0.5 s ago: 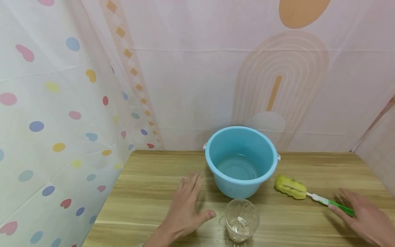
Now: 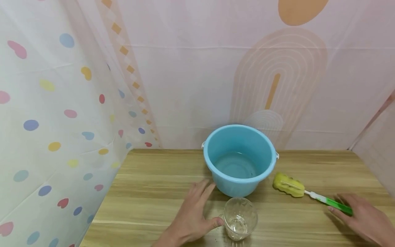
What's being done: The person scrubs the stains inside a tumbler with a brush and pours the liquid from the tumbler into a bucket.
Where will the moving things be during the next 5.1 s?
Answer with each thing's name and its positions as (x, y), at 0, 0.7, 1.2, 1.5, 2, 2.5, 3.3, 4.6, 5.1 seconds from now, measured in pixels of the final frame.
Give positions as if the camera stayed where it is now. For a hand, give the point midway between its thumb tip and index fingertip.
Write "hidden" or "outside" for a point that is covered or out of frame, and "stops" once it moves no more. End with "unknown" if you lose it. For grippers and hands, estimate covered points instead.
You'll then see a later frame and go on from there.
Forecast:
left hand: (210, 198) (226, 213) (233, 219) stops
right hand: (320, 200) (318, 202) (319, 204) (319, 203) (320, 203) (323, 203) (329, 204) unknown

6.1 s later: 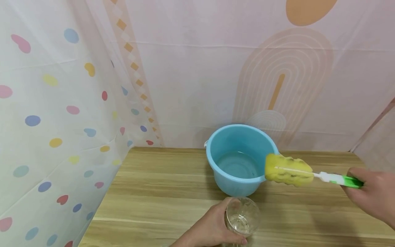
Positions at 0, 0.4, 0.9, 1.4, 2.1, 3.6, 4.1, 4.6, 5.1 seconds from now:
yellow sponge brush with green and white handle: (325, 177) (313, 184) (298, 192) (288, 198) (271, 196) (254, 204) (249, 209) (245, 208) (249, 206)
right hand: (337, 184) (326, 189) (314, 191) (303, 192) (292, 178) (263, 182) (253, 187) (247, 186) (253, 184)

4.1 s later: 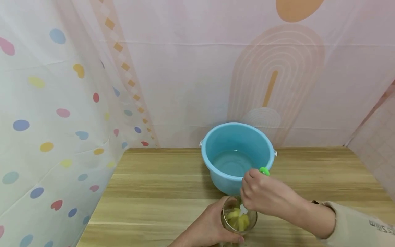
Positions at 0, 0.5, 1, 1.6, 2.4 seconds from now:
yellow sponge brush with green and white handle: (244, 208) (241, 206) (245, 204) (247, 211) (235, 209)
right hand: (248, 185) (242, 185) (248, 182) (256, 190) (236, 186)

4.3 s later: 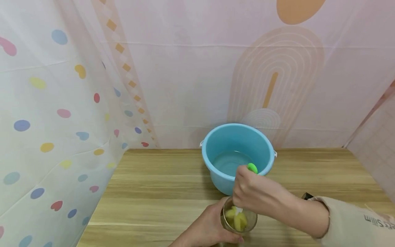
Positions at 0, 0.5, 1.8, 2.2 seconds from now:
yellow sponge brush with green and white handle: (238, 209) (242, 197) (250, 209) (243, 208)
right hand: (241, 185) (242, 171) (264, 183) (251, 184)

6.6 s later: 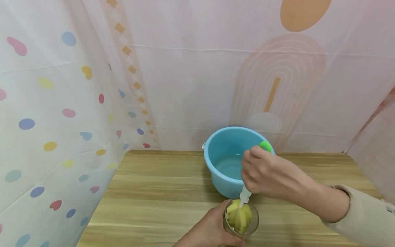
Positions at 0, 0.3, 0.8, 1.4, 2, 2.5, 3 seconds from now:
yellow sponge brush with green and white handle: (244, 197) (247, 189) (258, 189) (265, 202) (255, 197) (257, 189) (268, 188)
right hand: (251, 166) (254, 158) (271, 163) (281, 172) (267, 167) (272, 163) (287, 164)

